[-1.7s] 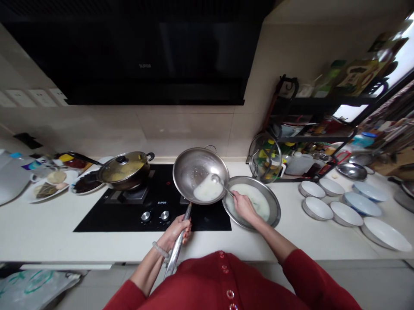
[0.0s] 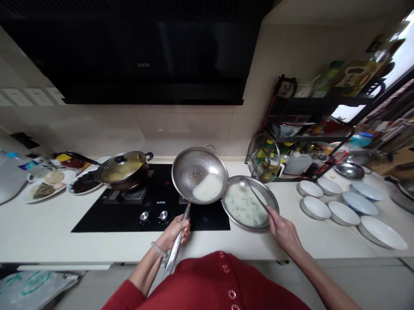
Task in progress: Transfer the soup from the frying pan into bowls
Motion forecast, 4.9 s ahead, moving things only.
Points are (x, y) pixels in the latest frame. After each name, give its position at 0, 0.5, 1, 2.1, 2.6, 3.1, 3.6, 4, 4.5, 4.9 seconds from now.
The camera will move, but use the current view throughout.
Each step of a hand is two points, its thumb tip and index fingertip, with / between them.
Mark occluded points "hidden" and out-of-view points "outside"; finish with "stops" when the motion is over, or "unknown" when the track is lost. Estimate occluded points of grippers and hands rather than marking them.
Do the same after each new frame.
metal ladle: (252, 192) (221, 190) (225, 191) (256, 203) (226, 187) (222, 191) (224, 192) (226, 193) (257, 202) (253, 193)
right hand: (270, 218)/(263, 208) (234, 202)/(229, 197) (240, 201)/(236, 198) (276, 227)/(267, 218) (240, 201)/(235, 195) (235, 199)/(231, 197) (237, 201)/(235, 198) (243, 204)/(240, 200) (275, 220)/(269, 215) (269, 217)/(263, 208)

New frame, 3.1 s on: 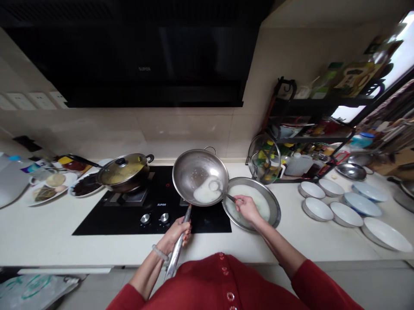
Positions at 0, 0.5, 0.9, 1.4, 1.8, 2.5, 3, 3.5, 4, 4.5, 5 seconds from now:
metal ladle: (223, 193) (225, 194) (227, 195) (258, 204) (254, 195) (222, 195) (225, 195) (226, 196) (255, 200) (245, 193) (220, 196)
right hand: (236, 201)/(232, 199) (238, 203)/(236, 200) (244, 205)/(241, 202) (276, 222)/(271, 217) (270, 219)/(264, 210) (234, 204)/(229, 202) (238, 204)/(235, 201) (241, 206)/(239, 203) (273, 217)/(268, 211) (262, 215)/(256, 207) (233, 208)/(228, 205)

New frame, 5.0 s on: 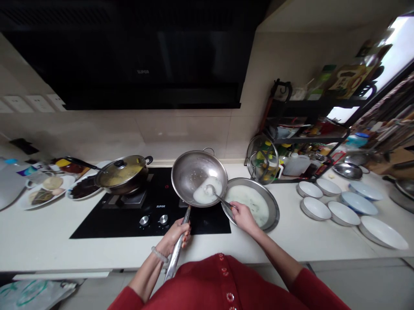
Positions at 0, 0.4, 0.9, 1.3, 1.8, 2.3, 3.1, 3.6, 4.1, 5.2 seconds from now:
metal ladle: (219, 197) (222, 198) (230, 196) (253, 204) (240, 192) (220, 197) (228, 198) (255, 206) (237, 193) (226, 197)
right hand: (232, 209)/(227, 206) (238, 207)/(234, 204) (248, 207)/(245, 203) (271, 226)/(264, 218) (257, 211)/(252, 206) (234, 207)/(229, 204) (246, 209)/(243, 206) (273, 226)/(267, 220) (254, 213)/(248, 206) (243, 207)/(240, 204)

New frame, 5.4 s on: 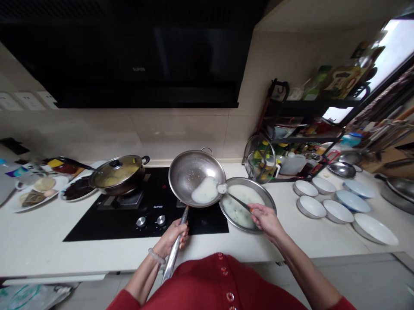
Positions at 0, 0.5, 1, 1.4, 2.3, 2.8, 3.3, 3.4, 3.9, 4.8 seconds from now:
metal ladle: (233, 196) (254, 204) (223, 192) (218, 195) (237, 197) (253, 198) (218, 194) (216, 196) (221, 197) (252, 204)
right hand: (252, 209)/(248, 206) (275, 233)/(264, 222) (239, 207)/(233, 201) (232, 204)/(227, 202) (257, 210)/(252, 206) (271, 228)/(262, 216) (232, 207)/(226, 202) (229, 207)/(223, 204) (235, 206)/(231, 204) (270, 225)/(264, 219)

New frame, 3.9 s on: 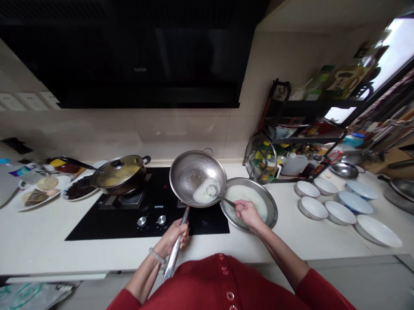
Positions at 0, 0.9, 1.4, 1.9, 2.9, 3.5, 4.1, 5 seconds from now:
metal ladle: (221, 197) (253, 205) (241, 197) (217, 199) (228, 198) (255, 202) (216, 196) (221, 198)
right hand: (236, 207)/(232, 204) (271, 226)/(265, 220) (259, 218)/(253, 211) (231, 209)/(225, 206) (247, 209)/(243, 206) (274, 231)/(265, 220) (230, 208)/(224, 204) (236, 208)/(232, 205)

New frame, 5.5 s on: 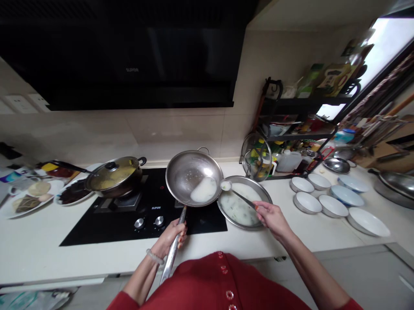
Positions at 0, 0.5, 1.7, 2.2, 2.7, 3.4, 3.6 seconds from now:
metal ladle: (237, 194) (253, 196) (217, 197) (233, 196) (253, 203) (214, 197) (214, 198)
right hand: (256, 206)/(252, 203) (268, 220)/(263, 211) (234, 205)/(230, 202) (253, 208)/(249, 204) (271, 226)/(264, 217) (229, 206)/(224, 205) (229, 204)/(224, 204)

